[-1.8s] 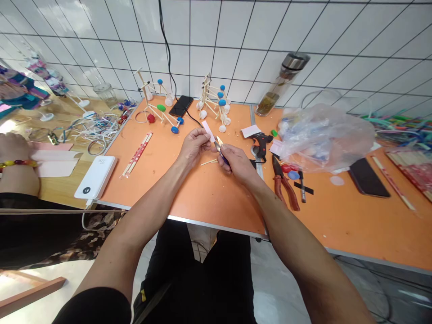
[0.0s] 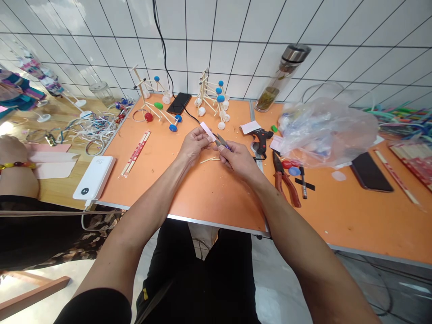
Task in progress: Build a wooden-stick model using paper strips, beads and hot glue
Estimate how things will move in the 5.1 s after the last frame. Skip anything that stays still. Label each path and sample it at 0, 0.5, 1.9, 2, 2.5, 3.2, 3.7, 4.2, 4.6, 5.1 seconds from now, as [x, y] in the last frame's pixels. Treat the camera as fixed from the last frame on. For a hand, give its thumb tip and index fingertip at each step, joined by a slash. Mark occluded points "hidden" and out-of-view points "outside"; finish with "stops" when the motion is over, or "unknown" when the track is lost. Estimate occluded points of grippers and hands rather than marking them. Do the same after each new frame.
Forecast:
pink paper strip: [209, 131] [208, 131] [211, 130] [211, 130] [216, 148] [216, 149] [218, 141] [213, 140] [213, 141] [209, 133]
small purple-handled scissors: [223, 143] [224, 143] [226, 143] [227, 142] [229, 143] [226, 147] [228, 144] [223, 146] [226, 146] [232, 138]
left hand: [220, 138]/[210, 132] [219, 139]/[210, 132] [214, 140]/[208, 132] [213, 141]/[210, 133] [209, 134]/[208, 139] [208, 143]/[208, 141] [215, 142]/[213, 145] [216, 140]/[214, 144] [216, 138]/[212, 144] [207, 132]/[204, 136]
right hand: [215, 146]/[213, 150] [215, 146]/[213, 150] [221, 144]/[218, 152] [222, 145]/[219, 152] [223, 145]/[226, 156] [227, 151]/[225, 150] [229, 146]/[225, 146] [224, 149]/[218, 148] [223, 147]/[219, 148] [222, 139]/[225, 146]

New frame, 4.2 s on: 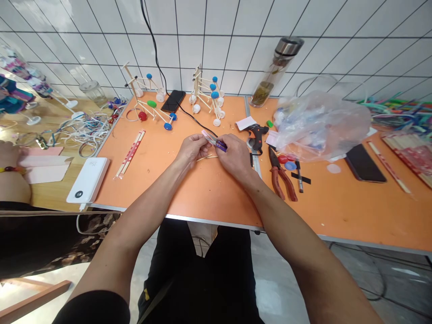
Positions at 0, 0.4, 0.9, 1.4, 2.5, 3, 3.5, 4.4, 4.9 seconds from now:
pink paper strip: [209, 138] [208, 139] [203, 130] [214, 141] [222, 136] [221, 136] [217, 135] [201, 125] [202, 125]
small purple-handled scissors: [219, 143] [221, 143] [227, 135] [223, 138] hidden [231, 132] [227, 137] [219, 148] [218, 147]
left hand: [211, 137]/[209, 141] [211, 135]/[208, 141] [202, 129]/[199, 134] [217, 138]/[211, 142] [224, 144]/[217, 144] [225, 146]/[219, 145] [220, 142]/[217, 144] [205, 130]/[205, 132] [207, 131]/[206, 133]
right hand: [219, 146]/[214, 145] [219, 145]/[215, 146] [217, 136]/[220, 143] [214, 140]/[219, 147] unknown

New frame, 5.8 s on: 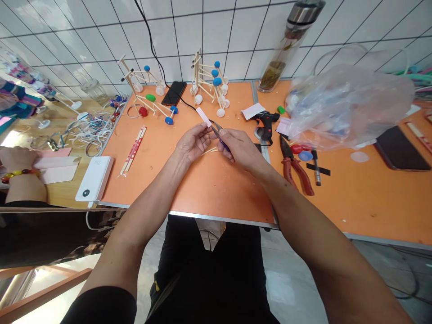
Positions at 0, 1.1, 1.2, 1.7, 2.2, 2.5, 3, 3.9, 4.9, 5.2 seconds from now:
pink paper strip: [203, 116] [204, 117] [204, 117] [208, 119] [213, 121] stops
small purple-handled scissors: [221, 139] [221, 138] [221, 139] [225, 133] stops
left hand: [210, 121]/[208, 124] [213, 121]/[207, 128] [212, 121]/[207, 128] [219, 122]/[208, 130] [221, 127]/[213, 134] [223, 127]/[215, 134] [226, 128]/[217, 136] [221, 126]/[213, 135] stops
right hand: [215, 123]/[221, 148] [214, 123]/[217, 144] [214, 123]/[217, 144] [216, 138]/[219, 142] [214, 134]/[220, 138] [217, 134]/[221, 139] [217, 133]/[222, 139] [219, 138]/[220, 139] [224, 140]/[222, 141] [225, 139]/[223, 140]

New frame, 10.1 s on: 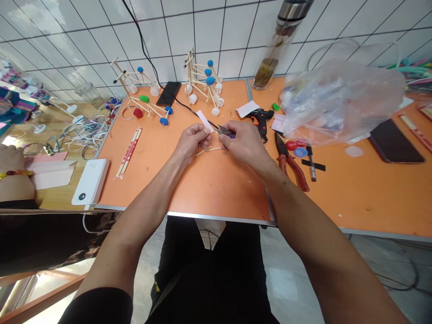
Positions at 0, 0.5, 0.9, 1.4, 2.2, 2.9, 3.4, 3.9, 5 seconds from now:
right hand: [223, 138]/[223, 141] [221, 137]/[222, 140] [220, 135]/[220, 132] [221, 130]/[217, 132] [217, 135]/[217, 134] [215, 135]/[216, 135] stops

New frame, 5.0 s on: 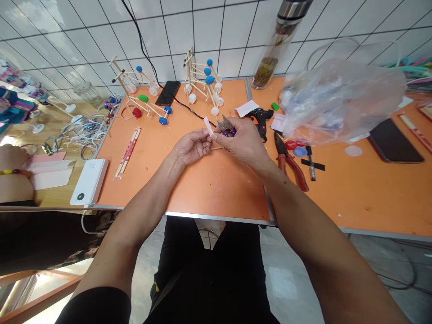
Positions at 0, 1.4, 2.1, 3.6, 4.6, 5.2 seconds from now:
right hand: [212, 136]/[216, 135] [214, 135]/[213, 137] [212, 137]/[213, 136] [212, 136]/[214, 137] [218, 133]/[223, 134] [218, 134]/[224, 137]

